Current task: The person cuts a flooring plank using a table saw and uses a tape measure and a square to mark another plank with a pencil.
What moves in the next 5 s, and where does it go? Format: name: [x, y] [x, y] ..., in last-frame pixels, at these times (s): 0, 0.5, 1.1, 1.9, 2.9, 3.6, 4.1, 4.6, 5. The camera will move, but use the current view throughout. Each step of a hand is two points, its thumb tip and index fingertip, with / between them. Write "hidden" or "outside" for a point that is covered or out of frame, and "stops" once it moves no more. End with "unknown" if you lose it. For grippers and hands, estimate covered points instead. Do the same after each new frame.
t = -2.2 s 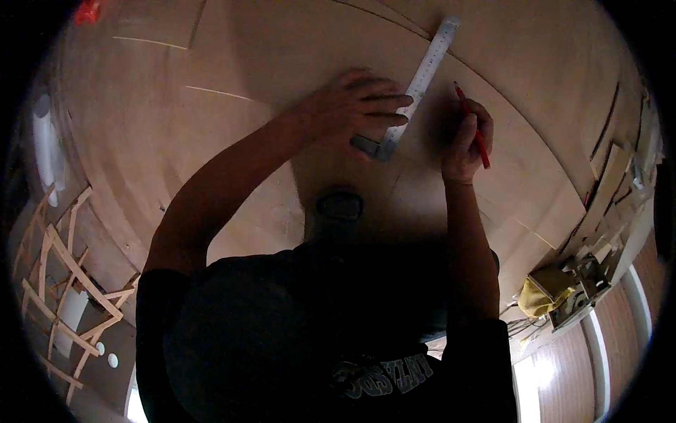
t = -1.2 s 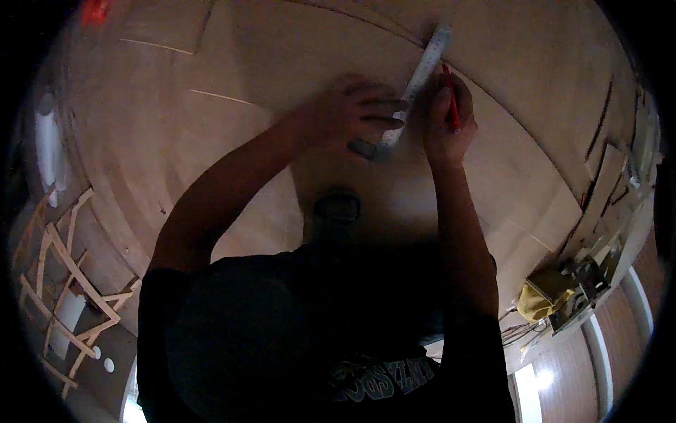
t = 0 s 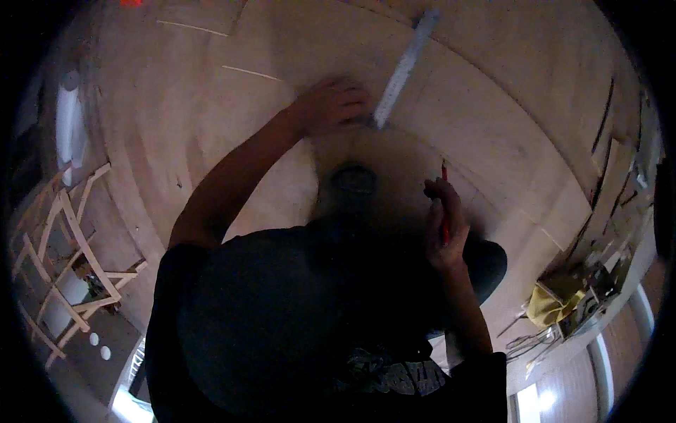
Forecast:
steel try square: [396, 82] [327, 99] [327, 99] [327, 99] [327, 99] [327, 99] [304, 103] [300, 113] [278, 121]
red pencil: [445, 203] [435, 193] [375, 200] [529, 175] [504, 114] [501, 112] [496, 111] [496, 113] [490, 123]
orange and black tape measure: hidden [197, 227] [294, 220] [502, 189] [469, 121] [467, 118] [466, 106] [469, 110] [466, 123]
left hand: [351, 128]/[369, 107] [222, 201]/[200, 194] [340, 185]/[335, 155] [296, 64]/[296, 60] [281, 106]/[272, 105] [301, 123]/[295, 119] [295, 130]/[291, 128] [289, 137]/[283, 136] [267, 143]/[261, 136]
right hand: [438, 203]/[437, 186] [423, 210]/[418, 195] [354, 210]/[371, 161] [514, 176]/[513, 180] [490, 120]/[489, 118] [487, 117]/[487, 115] [477, 115]/[480, 111] [473, 119]/[477, 114] [461, 136]/[471, 117]

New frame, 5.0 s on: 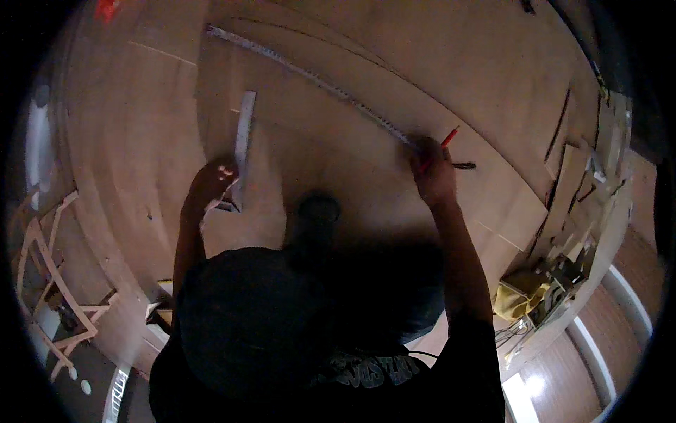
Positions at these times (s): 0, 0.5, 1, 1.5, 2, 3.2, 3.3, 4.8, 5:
steel try square: [241, 150] [349, 253] stops
red pencil: [444, 145] [496, 277] [407, 339] hidden hidden hidden hidden [493, 276] [497, 286]
orange and black tape measure: [421, 153] [501, 290] [405, 344] [415, 347] stops
long wooden flooring plank: [370, 111] [370, 111] [370, 111] [456, 101] [555, 175] [501, 105] [504, 94] [509, 70] [509, 70]
left hand: [233, 175]/[226, 167] [275, 119]/[281, 111] [263, 102]/[268, 95] [238, 53]/[244, 24] [92, 57]/[122, 8] [348, 29]/[353, 29] [349, 24]/[354, 24] [232, 172]/[224, 164] [244, 175]/[235, 163]
right hand: [416, 158]/[425, 140] [480, 267]/[499, 264] [406, 328]/[410, 331] [507, 226]/[506, 221] [553, 306]/[556, 288] [539, 176]/[533, 169] [542, 169]/[534, 163] [507, 277]/[509, 269] [512, 289]/[515, 282]

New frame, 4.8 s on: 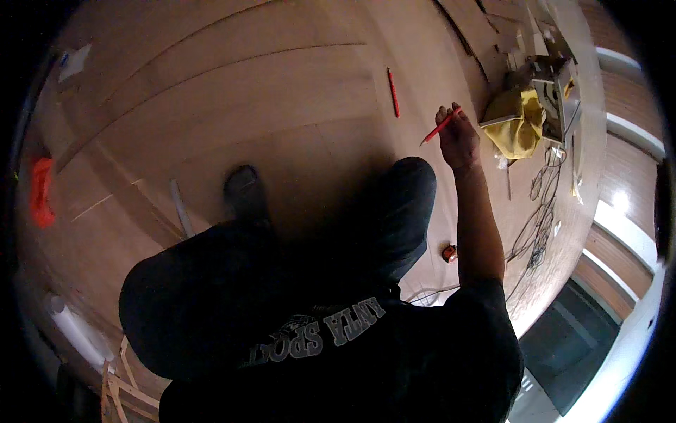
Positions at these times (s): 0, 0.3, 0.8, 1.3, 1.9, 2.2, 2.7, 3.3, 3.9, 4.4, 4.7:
red pencil: [440, 126] [446, 131] [473, 186] [466, 252] [446, 135] [231, 126] [310, 100] [296, 121] [455, 81] [452, 66] [428, 78]
orange and black tape measure: [450, 253] [450, 253] [454, 254] [457, 254] [433, 149] [212, 148] [178, 201] [223, 159] [142, 162] [141, 166] [151, 152]
wooden flooring plank: [217, 106] [217, 106] [217, 106] [217, 106] [217, 106] [217, 106] [215, 99] [256, 103] stops
left hand: [184, 231]/[178, 230] [188, 226]/[180, 224] [191, 231]/[182, 228] [202, 227]/[190, 224] [281, 143]/[284, 130] [205, 137]/[217, 122] [166, 193]/[177, 185] [224, 158]/[225, 145] [148, 155]/[147, 152] [145, 158]/[144, 153] [153, 147]/[152, 142]
right hand: [455, 114]/[451, 105] [466, 121]/[462, 111] [466, 183]/[463, 183] [452, 245]/[459, 239] [436, 134]/[436, 134] [227, 147]/[221, 108] [311, 106]/[302, 82] [290, 133]/[290, 132] [444, 72]/[443, 75] [441, 64]/[447, 68] [421, 55]/[408, 56]

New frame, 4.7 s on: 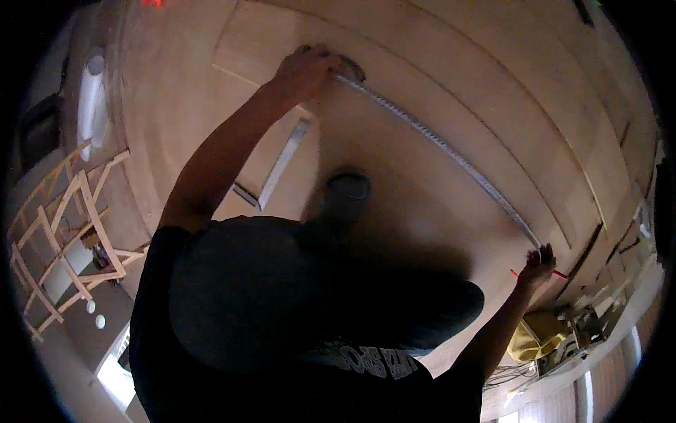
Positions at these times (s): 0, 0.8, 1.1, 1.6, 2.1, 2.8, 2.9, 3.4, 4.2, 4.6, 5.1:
red pencil: [539, 273] [405, 140] [392, 124] [390, 123] [393, 125] [390, 126] [390, 126] [426, 198] [436, 244] [456, 191] [480, 191]
orange and black tape measure: [325, 70] [331, 67] [330, 68] [328, 69] [329, 69] [331, 68] [333, 67] [328, 70] [229, 154] [223, 161] [223, 166]
left hand: [334, 71]/[338, 65] [337, 73]/[346, 65] [337, 71]/[339, 64] [339, 71]/[341, 62] [339, 72]/[342, 65] [340, 73]/[340, 64] [340, 72]/[341, 65] [339, 71]/[341, 59] [215, 131]/[226, 129] [222, 145]/[207, 143] [252, 203]/[256, 187]
right hand: [554, 257]/[548, 245] [389, 128]/[395, 122] [378, 109]/[382, 105] [377, 108]/[380, 104] [381, 109]/[384, 105] [378, 109]/[380, 105] [379, 109]/[379, 104] [414, 178]/[416, 175] [428, 230]/[441, 215] [437, 187]/[454, 167] [464, 188]/[481, 164]

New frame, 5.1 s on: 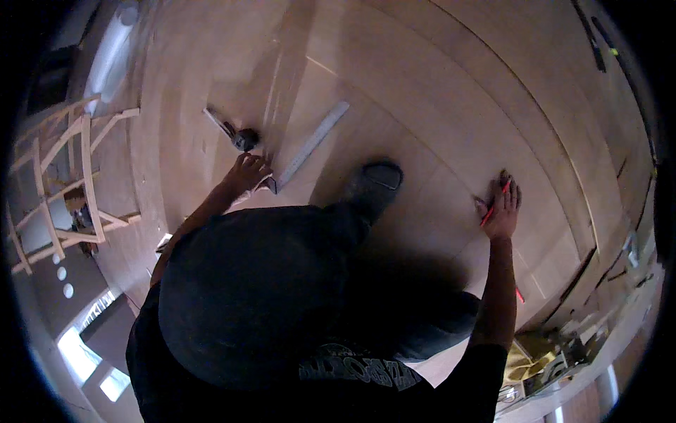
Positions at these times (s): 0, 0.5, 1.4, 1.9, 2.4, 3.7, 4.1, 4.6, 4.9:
steel try square: [301, 155] [285, 72] [452, 120] [457, 115] stops
red pencil: [495, 203] [508, 220] [508, 225] [507, 226] [505, 227] [497, 211] stops
left hand: [265, 183]/[274, 167] [215, 99]/[237, 89] [401, 150]/[414, 137] [412, 150]/[447, 129] stops
right hand: [481, 199]/[498, 179] [495, 219]/[513, 200] [495, 221]/[510, 203] [494, 221]/[509, 204] [492, 221]/[508, 204] [486, 210]/[500, 189] stops

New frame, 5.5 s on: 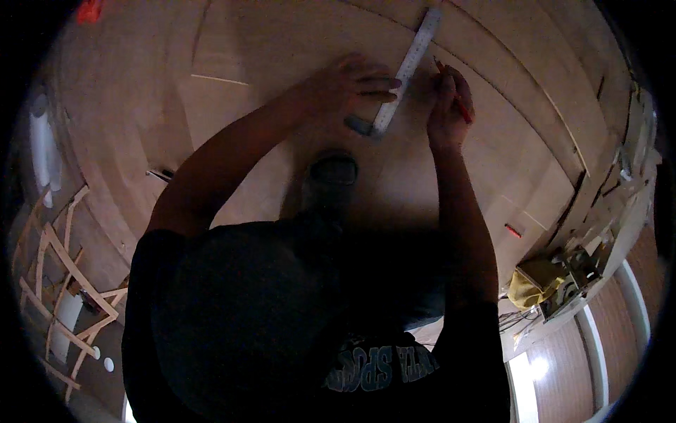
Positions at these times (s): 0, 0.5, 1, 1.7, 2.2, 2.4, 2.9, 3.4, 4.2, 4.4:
steel try square: [399, 85] [395, 81] [393, 88] [334, 101] [267, 92] [238, 90] stops
red pencil: [454, 93] [441, 75] [441, 76] [459, 203] [443, 178] stops
wooden flooring plank: [417, 90] [417, 90] [417, 90] [417, 90] [417, 90] [417, 90] [417, 90] [513, 145] [486, 128] [493, 125]
left hand: [354, 134]/[394, 98] [353, 135]/[394, 100] [355, 133]/[391, 98] [289, 137]/[296, 119] [275, 132]/[278, 116] [339, 110]/[346, 94] [502, 121]/[512, 107] [522, 133]/[535, 109] [400, 136]/[392, 127] [396, 102]/[387, 92]
right hand: [449, 82]/[443, 72] [435, 63]/[435, 53] [426, 78]/[426, 70] [443, 216]/[465, 198] outside outside [523, 395]/[556, 396] [584, 274]/[590, 266] [542, 214]/[535, 219] [540, 210]/[532, 213]

